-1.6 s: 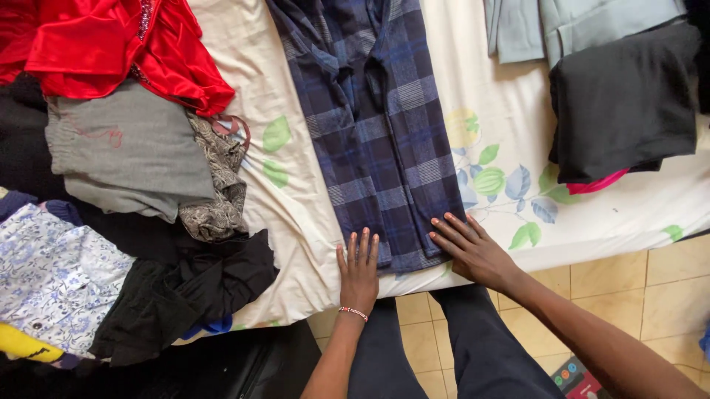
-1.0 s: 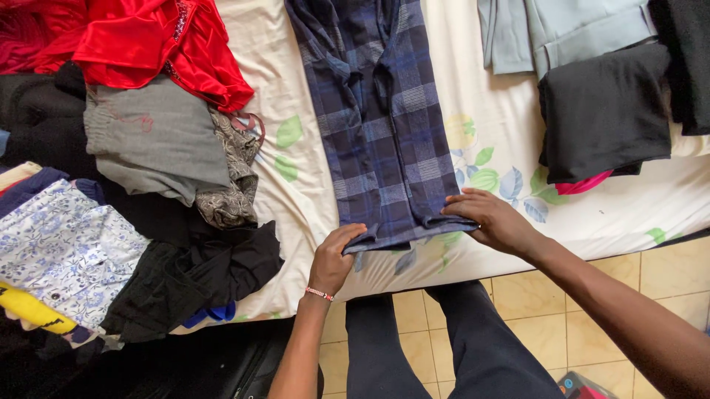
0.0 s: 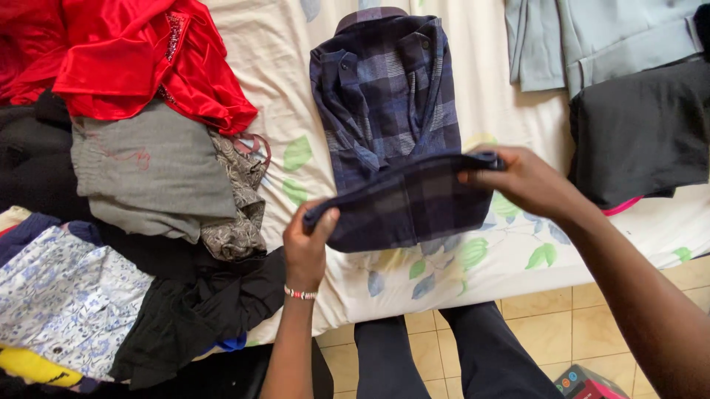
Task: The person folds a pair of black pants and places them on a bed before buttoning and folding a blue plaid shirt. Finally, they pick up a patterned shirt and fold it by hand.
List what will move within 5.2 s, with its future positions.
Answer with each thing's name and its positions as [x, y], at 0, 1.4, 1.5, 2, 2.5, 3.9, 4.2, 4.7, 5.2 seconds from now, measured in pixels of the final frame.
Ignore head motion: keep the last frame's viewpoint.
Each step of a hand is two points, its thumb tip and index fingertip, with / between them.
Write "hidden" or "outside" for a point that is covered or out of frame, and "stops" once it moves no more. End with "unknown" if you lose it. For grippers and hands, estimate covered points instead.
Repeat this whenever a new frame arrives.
blue plaid shirt: [390, 139] [396, 112] [393, 111] [393, 107] [394, 110] [388, 116] [384, 125] [383, 129] [400, 149]
left hand: [335, 213]/[334, 206] [411, 78]/[383, 41] [410, 78]/[382, 42] [409, 77]/[380, 40] [399, 81]/[372, 43] [378, 91]/[355, 57] [315, 183]/[313, 161] [350, 164]/[327, 139] [344, 189]/[346, 178]
right hand: [466, 180]/[459, 175] [443, 85]/[437, 97] [442, 121]/[439, 130] [446, 141]/[453, 138] [413, 67]/[417, 34] [415, 73]/[420, 53] [461, 136]/[438, 115] [459, 157]/[438, 132] [457, 165]/[447, 146]

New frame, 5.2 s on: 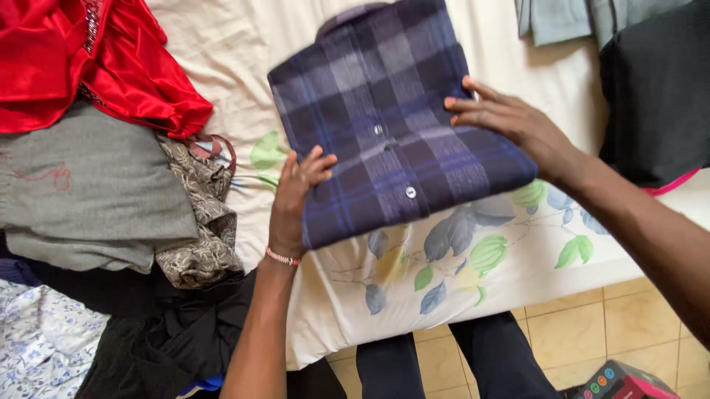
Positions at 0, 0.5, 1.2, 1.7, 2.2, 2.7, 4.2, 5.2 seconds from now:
blue plaid shirt: [394, 131] [392, 100] [375, 99] [381, 97] [386, 95] [389, 110] [476, 226] [457, 198]
left hand: [328, 188]/[329, 174] [325, 145]/[319, 142] [339, 74]/[314, 46] [369, 63]/[333, 40] [373, 59]/[338, 34] [373, 64]/[340, 44] [415, 246]/[392, 184] [431, 226]/[406, 222]
right hand: [469, 145]/[453, 122] [466, 101]/[475, 93] [376, 55]/[365, 12] [399, 37]/outside [404, 25]/outside [402, 35]/outside [601, 191]/[572, 142] [570, 215]/[553, 208]

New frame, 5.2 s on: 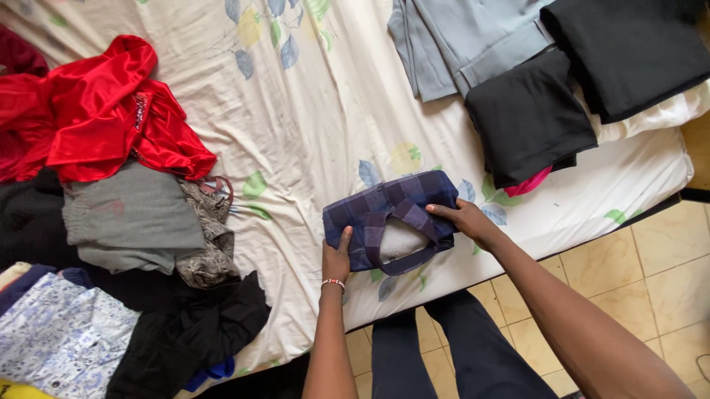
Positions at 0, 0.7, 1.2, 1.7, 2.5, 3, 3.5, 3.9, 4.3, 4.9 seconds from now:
blue plaid shirt: [392, 219] [391, 218] [393, 216] [421, 228] outside outside [621, 179] stops
brown-grey patterned shirt: [211, 238] [211, 238] [211, 238] [211, 238] [211, 238] [211, 238] [211, 238] [211, 238] [211, 238] [200, 249]
left hand: [349, 227]/[341, 231] [349, 228]/[342, 236] [351, 229]/[343, 235] [360, 247]/[355, 246] [617, 194]/[596, 189] [627, 193]/[595, 191] [546, 266]/[527, 262] [449, 336]/[436, 327] [334, 378]/[330, 368] [225, 391]/[230, 380]
right hand: [430, 207]/[435, 210] [429, 203]/[438, 206] [430, 202]/[441, 206] [455, 211]/[451, 210] outside outside [652, 232]/[643, 216] [467, 314]/[456, 299] [354, 345]/[348, 331] [203, 276]/[209, 258]

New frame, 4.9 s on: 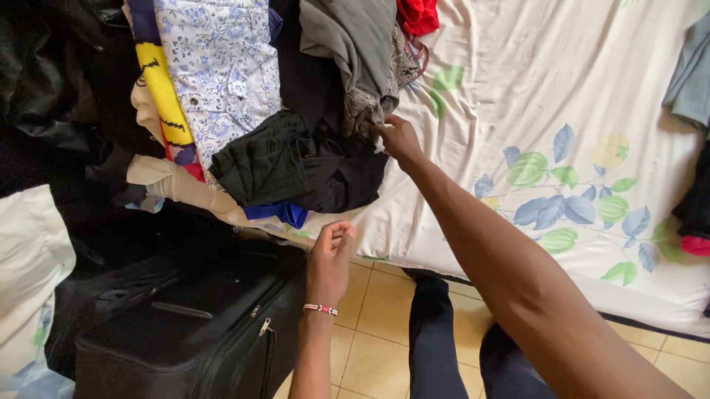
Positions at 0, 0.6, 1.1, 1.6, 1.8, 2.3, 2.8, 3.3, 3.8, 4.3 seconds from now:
brown-grey patterned shirt: [368, 109] [556, 235] [620, 223] [577, 183] [550, 175] [531, 170] [546, 169] [554, 175] [546, 180] [552, 186]
left hand: [352, 230]/[350, 227] [530, 222]/[534, 208] [590, 217]/[588, 216] [527, 207]/[503, 181] [557, 236]/[549, 225] [575, 236]/[563, 214] [581, 237]/[573, 232] [594, 241]/[584, 239] [578, 236]/[569, 241] [591, 236]/[581, 239]
right hand: [374, 127]/[383, 119] [572, 293]/[554, 283] [707, 247]/[674, 249] [692, 256]/[675, 248] [643, 270]/[661, 243] [592, 227]/[582, 212] [611, 246]/[604, 217] [610, 243]/[602, 229] [614, 244]/[599, 230] [625, 257]/[617, 239]

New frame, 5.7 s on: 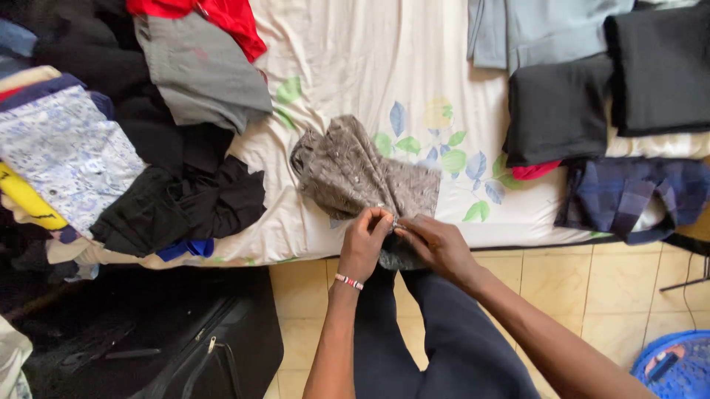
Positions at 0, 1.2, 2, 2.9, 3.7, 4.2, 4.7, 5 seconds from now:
brown-grey patterned shirt: [364, 186] [381, 304] [341, 343] [337, 333] [334, 342] [341, 302] [337, 303] [322, 338]
left hand: [390, 219]/[388, 221] [381, 267]/[393, 242] [356, 310]/[352, 282] [343, 294]/[348, 292] [344, 289]/[352, 284] [346, 280]/[350, 274] [348, 265]/[358, 260] [348, 291]/[356, 280]
right hand: [401, 239]/[401, 225] [397, 298]/[403, 274] [396, 318]/[390, 294] [350, 333]/[358, 301] [357, 336]/[362, 309] [350, 307]/[356, 286] [366, 291]/[358, 272] [360, 317]/[353, 297]

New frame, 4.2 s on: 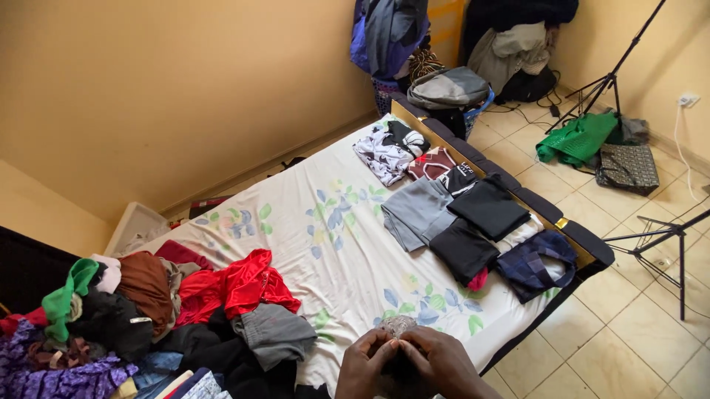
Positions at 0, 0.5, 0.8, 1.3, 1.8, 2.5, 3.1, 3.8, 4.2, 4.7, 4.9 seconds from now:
brown-grey patterned shirt: [399, 357] [399, 362] [400, 376] [389, 360] [400, 367] [395, 354] [398, 357] [394, 350] [399, 341] [386, 341] [393, 343]
left hand: [394, 342]/[395, 343] [388, 328]/[393, 327] [394, 332]/[396, 332] [370, 321]/[372, 322] [394, 347]/[392, 346] [386, 339]/[386, 341] [382, 339]/[382, 344] [385, 338]/[388, 337] [387, 341]/[388, 341] [380, 334]/[381, 332] [384, 336]/[385, 336]
right hand: [403, 348]/[400, 340] [407, 341]/[399, 341] [406, 340]/[400, 342] [401, 347]/[403, 348] [415, 316]/[409, 324] [395, 347]/[396, 344] [408, 328]/[407, 331] [394, 341]/[407, 339] [397, 351]/[391, 341] [394, 346]/[392, 340] [393, 343]/[394, 342]

